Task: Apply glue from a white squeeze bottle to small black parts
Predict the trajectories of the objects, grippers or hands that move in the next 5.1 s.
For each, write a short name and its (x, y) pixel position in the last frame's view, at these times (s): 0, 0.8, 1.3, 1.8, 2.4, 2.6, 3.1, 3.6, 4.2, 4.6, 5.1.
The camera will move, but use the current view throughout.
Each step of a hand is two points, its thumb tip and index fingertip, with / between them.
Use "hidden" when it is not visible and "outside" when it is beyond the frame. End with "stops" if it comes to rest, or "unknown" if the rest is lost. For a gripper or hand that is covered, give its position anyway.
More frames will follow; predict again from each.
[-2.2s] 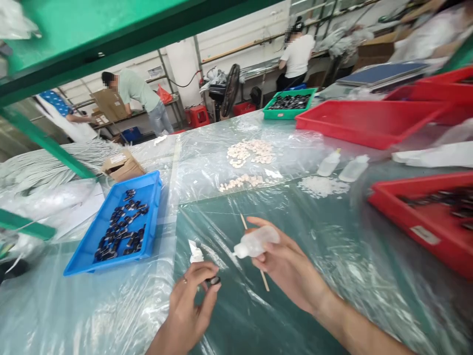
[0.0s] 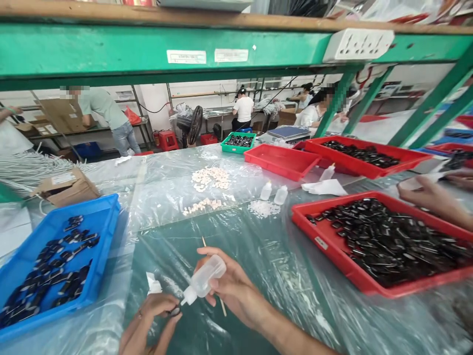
white squeeze glue bottle: (206, 276) (205, 285) (205, 287) (206, 288) (203, 283) (208, 280) (209, 283) (206, 288) (208, 304) (210, 314) (211, 311)
right hand: (212, 284)/(202, 253) (207, 295)/(198, 261) (207, 294)/(197, 261) (207, 296)/(196, 262) (212, 293)/(200, 258) (215, 289)/(202, 255) (210, 292)/(201, 259) (203, 302)/(198, 266) (203, 321)/(196, 284) (206, 331)/(194, 293) (207, 328)/(197, 279)

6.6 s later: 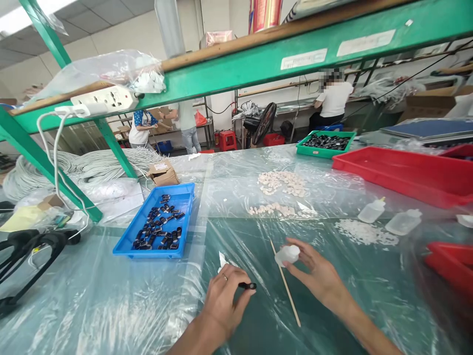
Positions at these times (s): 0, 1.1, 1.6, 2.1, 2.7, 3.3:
tiny white piece: hidden hidden hidden (309, 224) (276, 278) (267, 282)
left hand: (252, 287)/(250, 287) (257, 291)/(254, 288) (255, 294)/(257, 291) (255, 297)/(262, 291) (258, 298)/(257, 296) (257, 294)/(256, 295)
right hand: (286, 265)/(287, 241) (335, 227)/(334, 225) (283, 201)/(283, 202) (309, 229)/(308, 224) (277, 283)/(275, 280) (274, 288)/(270, 284)

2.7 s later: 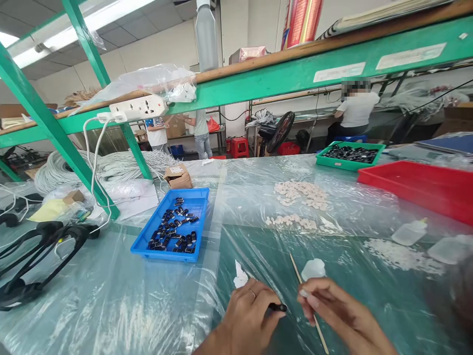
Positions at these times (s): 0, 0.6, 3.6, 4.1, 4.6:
right hand: (306, 299)/(303, 296) (303, 304)/(298, 299) (437, 248)/(428, 245) (360, 311)/(343, 299) (311, 323)/(304, 323)

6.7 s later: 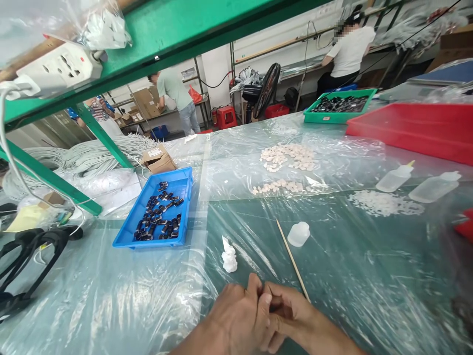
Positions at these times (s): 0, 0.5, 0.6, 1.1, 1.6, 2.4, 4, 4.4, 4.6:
small black part: hidden hidden hidden (233, 272) (217, 259) hidden hidden hidden hidden
small black part: hidden hidden hidden hidden hidden hidden outside (242, 270) (235, 261)
right hand: (261, 317)/(265, 315) (279, 289)/(279, 291) (279, 289)/(277, 292) (284, 281)/(280, 290) (287, 275)/(282, 284) (309, 257)/(302, 265) outside (250, 288)/(246, 282) (297, 260)/(296, 240)

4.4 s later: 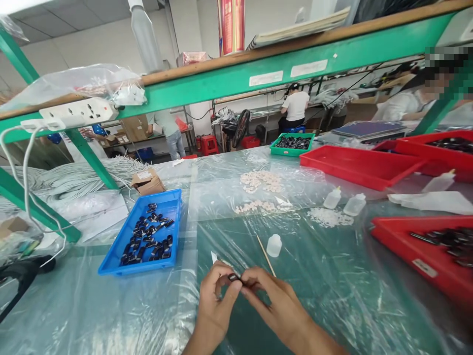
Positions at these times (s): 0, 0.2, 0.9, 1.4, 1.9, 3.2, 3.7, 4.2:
white squeeze glue bottle: (274, 246) (274, 247) (269, 249) (264, 277) (272, 284) (280, 298) (276, 274) (270, 269)
small black part: (234, 278) (228, 272) (227, 267) (232, 272) (236, 272) (240, 277) (234, 279) hidden
left hand: (240, 282)/(236, 283) (232, 274)/(230, 276) (229, 270)/(231, 267) (231, 274)/(233, 267) (236, 275)/(238, 268) (238, 278)/(241, 273) (237, 282)/(237, 278) unknown
right hand: (242, 293)/(239, 286) (275, 265)/(273, 249) (266, 257)/(265, 247) (259, 283)/(253, 266) (263, 290)/(258, 267) (270, 303)/(261, 286) (273, 276)/(269, 263) (272, 265)/(266, 259)

